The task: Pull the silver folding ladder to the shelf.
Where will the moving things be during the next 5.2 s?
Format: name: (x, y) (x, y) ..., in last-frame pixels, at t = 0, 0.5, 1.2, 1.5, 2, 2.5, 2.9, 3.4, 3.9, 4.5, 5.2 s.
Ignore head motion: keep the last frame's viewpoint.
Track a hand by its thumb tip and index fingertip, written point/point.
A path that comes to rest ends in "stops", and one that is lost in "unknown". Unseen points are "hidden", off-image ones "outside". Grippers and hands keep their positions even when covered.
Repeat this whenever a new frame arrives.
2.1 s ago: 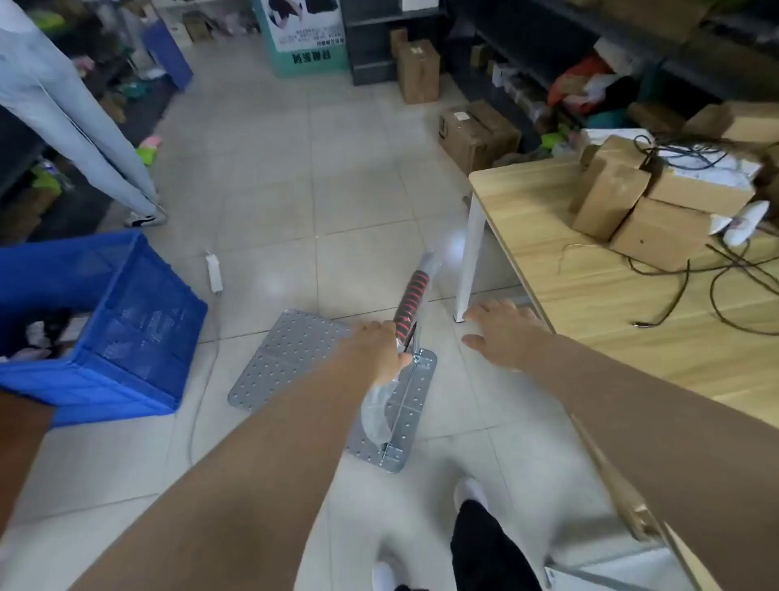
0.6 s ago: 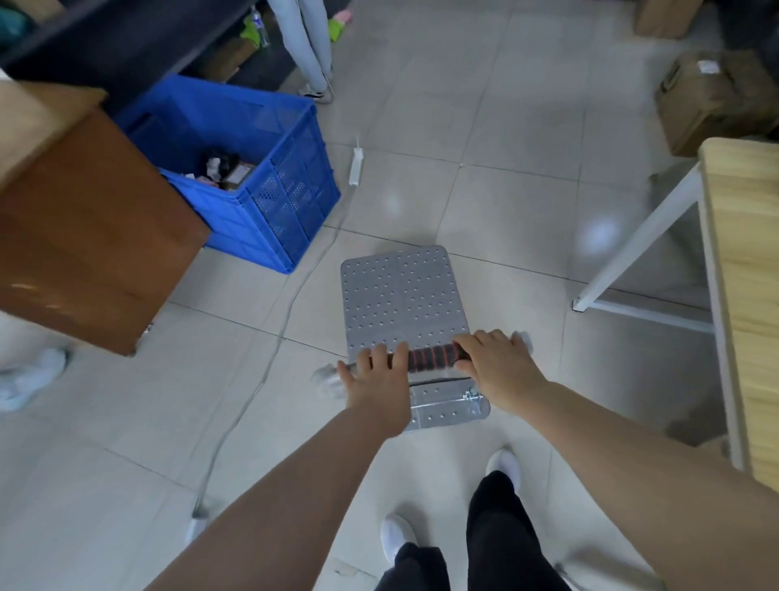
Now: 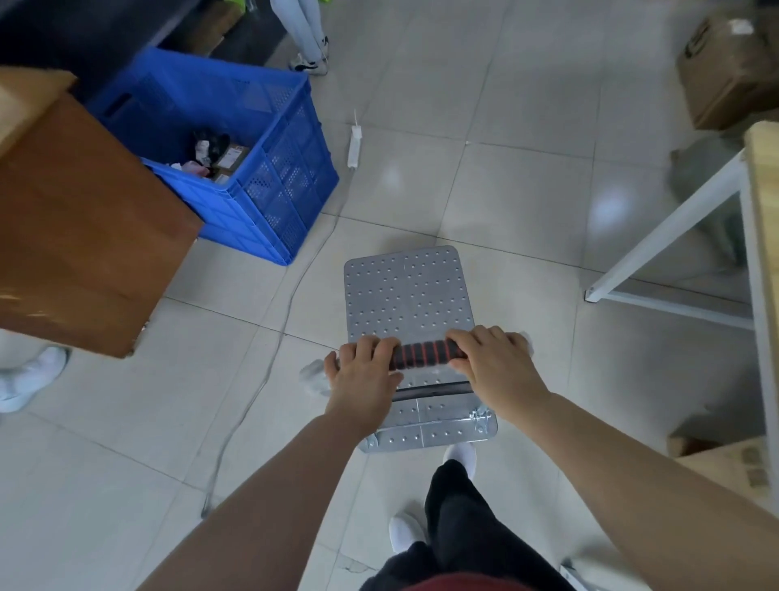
silver folding platform cart: (414, 341) (406, 266) (373, 149) (413, 116) (459, 57) (474, 6) outside outside outside outside outside
left hand: (398, 370)/(395, 341) (399, 287)/(395, 260) (360, 173)/(374, 153) (399, 124)/(416, 109) (437, 73)/(443, 64) (463, 23)/(470, 11) outside outside outside outside outside
right hand: (454, 358)/(453, 339) (451, 270)/(447, 255) (410, 167)/(414, 160) (451, 126)/(454, 118) (488, 76)/(490, 71) (512, 16)/(514, 13) outside outside outside outside outside

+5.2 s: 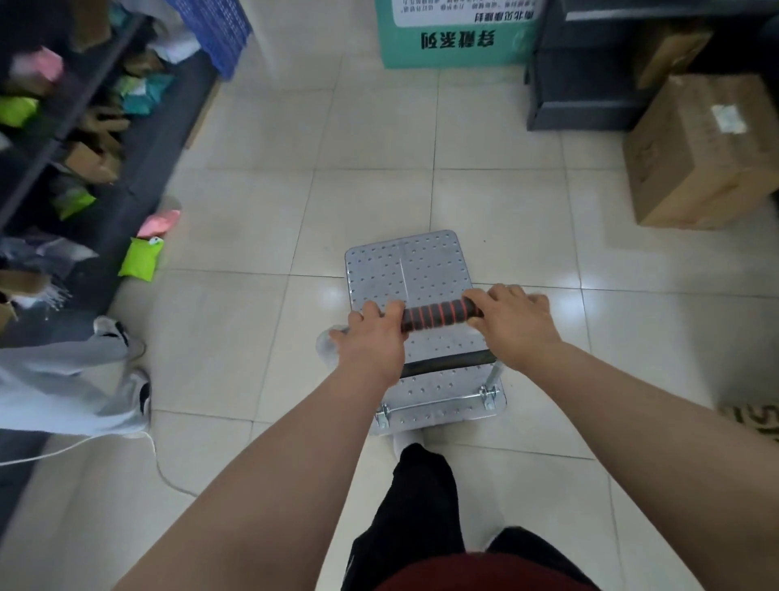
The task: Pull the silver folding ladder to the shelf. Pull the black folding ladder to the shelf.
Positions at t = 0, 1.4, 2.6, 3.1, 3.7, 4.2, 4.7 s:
silver folding platform cart: (421, 329) (377, 35) outside outside hidden hidden hidden
left hand: (399, 330)/(396, 312) (366, 59)/(368, 43) (361, 3)/outside (316, 85)/(299, 92) (361, 389)/(336, 423) outside outside
right hand: (470, 313)/(469, 298) (417, 37)/(416, 28) outside (325, 55)/(315, 58) (315, 327)/(298, 336) outside outside

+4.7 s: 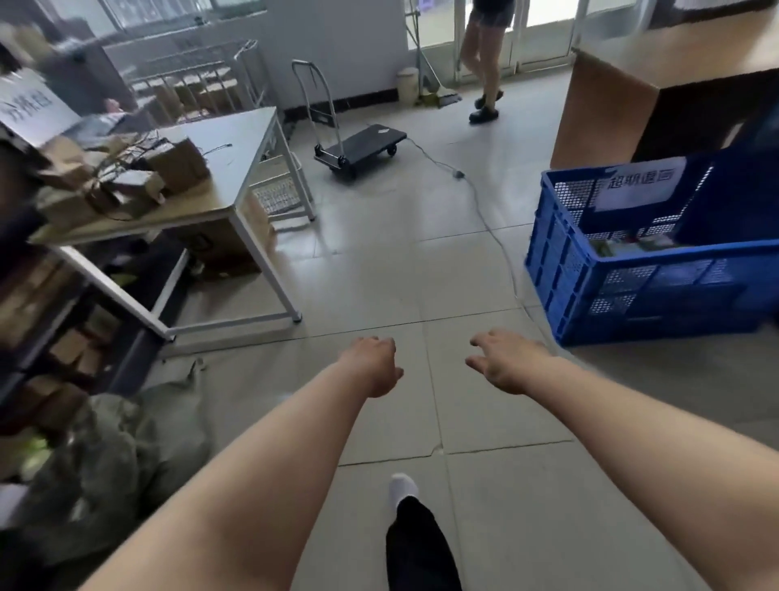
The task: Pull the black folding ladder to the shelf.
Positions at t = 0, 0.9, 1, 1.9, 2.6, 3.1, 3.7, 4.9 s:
black folding platform cart: (353, 144) (353, 144) (353, 144) (353, 144) (353, 144) (353, 144) (361, 147) (395, 167)
left hand: (400, 365)/(388, 347) (330, 170)/(325, 169) (330, 154)/(324, 155) (304, 91)/(303, 92) (313, 63)/(311, 65) (301, 62)/(300, 63) (307, 68)/(310, 62) (344, 81)/(346, 81)
right hand: (467, 353)/(472, 337) (365, 160)/(372, 161) (361, 145)/(368, 146) (330, 84)/(337, 86) (330, 54)/(334, 58) (313, 61)/(318, 62) (324, 64)/(326, 65) (370, 76)/(372, 75)

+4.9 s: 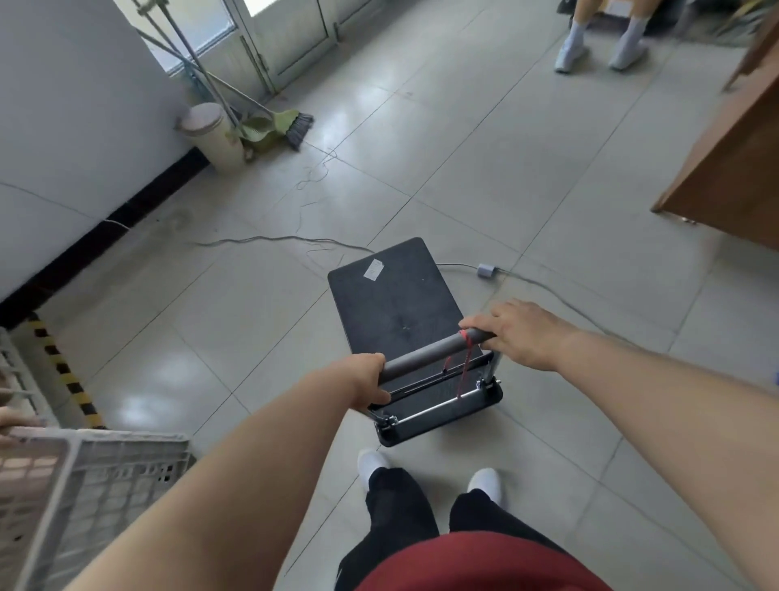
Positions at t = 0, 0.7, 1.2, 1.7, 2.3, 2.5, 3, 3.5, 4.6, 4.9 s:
black folding platform cart: (411, 341) (445, 351) (452, 350) (445, 352) (441, 386) (438, 398) (417, 422) (409, 437) (517, 486) (558, 515)
left hand: (385, 395)/(377, 381) (395, 406)/(392, 381) (379, 385)/(393, 373) (340, 379)/(398, 372) (278, 402)/(327, 410) (263, 421)/(311, 435) (222, 398)/(250, 432) (198, 421)/(222, 429) (424, 439)/(443, 470) (523, 457)/(542, 496)
right hand: (479, 339)/(461, 324) (499, 391)/(496, 367) (464, 406)/(472, 373) (429, 420)/(442, 402) (348, 475)/(377, 460) (326, 504)/(356, 488) (232, 500)/(261, 500) (202, 515)/(223, 523) (401, 565)/(423, 566) (487, 587)/outside

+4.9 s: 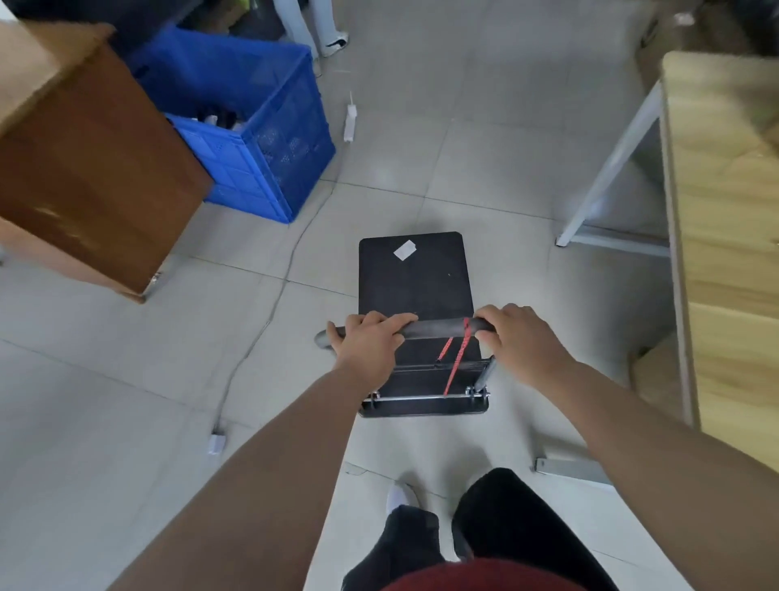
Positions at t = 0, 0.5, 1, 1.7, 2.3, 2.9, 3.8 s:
black folding platform cart: (421, 323) (445, 217) (460, 141) (453, 51) outside outside outside
left hand: (389, 328)/(410, 310) (404, 217)/(422, 212) (429, 141)/(444, 136) (429, 45)/(443, 46) outside outside outside
right hand: (484, 329)/(480, 319) (480, 218)/(481, 213) (496, 139)/(495, 137) (484, 52)/(484, 53) outside outside outside

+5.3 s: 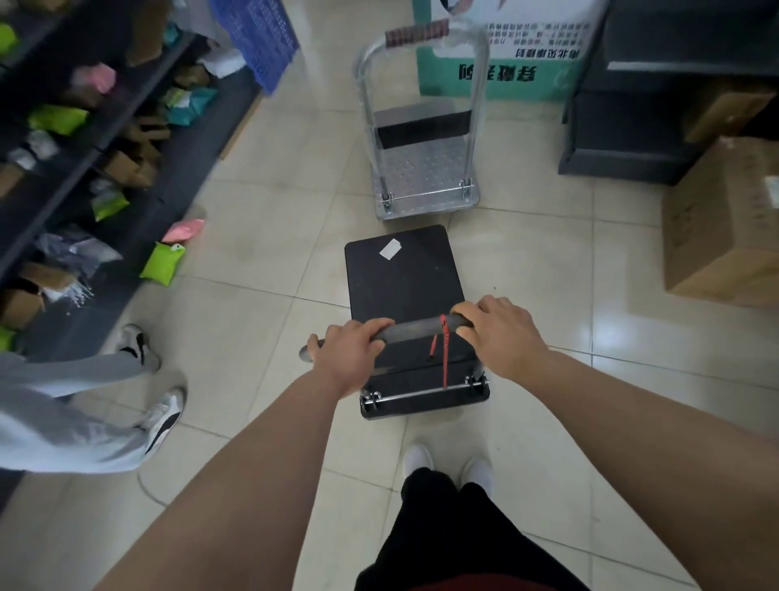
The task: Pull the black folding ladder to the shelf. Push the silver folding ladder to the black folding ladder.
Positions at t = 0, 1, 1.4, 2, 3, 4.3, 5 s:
silver folding platform cart: (424, 149) (424, 149) (424, 149) (451, 33) (439, 27) (554, 9) outside
left hand: (375, 334)/(390, 318) (486, 220)/(470, 212) (544, 150)/(528, 139) (415, 26)/(404, 0) (406, 44)/(407, 39) (523, 17)/(523, 15) outside
right hand: (461, 325)/(458, 309) (564, 205)/(558, 192) (616, 126)/(605, 119) (485, 18)/(481, 9) (460, 27)/(461, 30) (585, 3)/(585, 6) outside

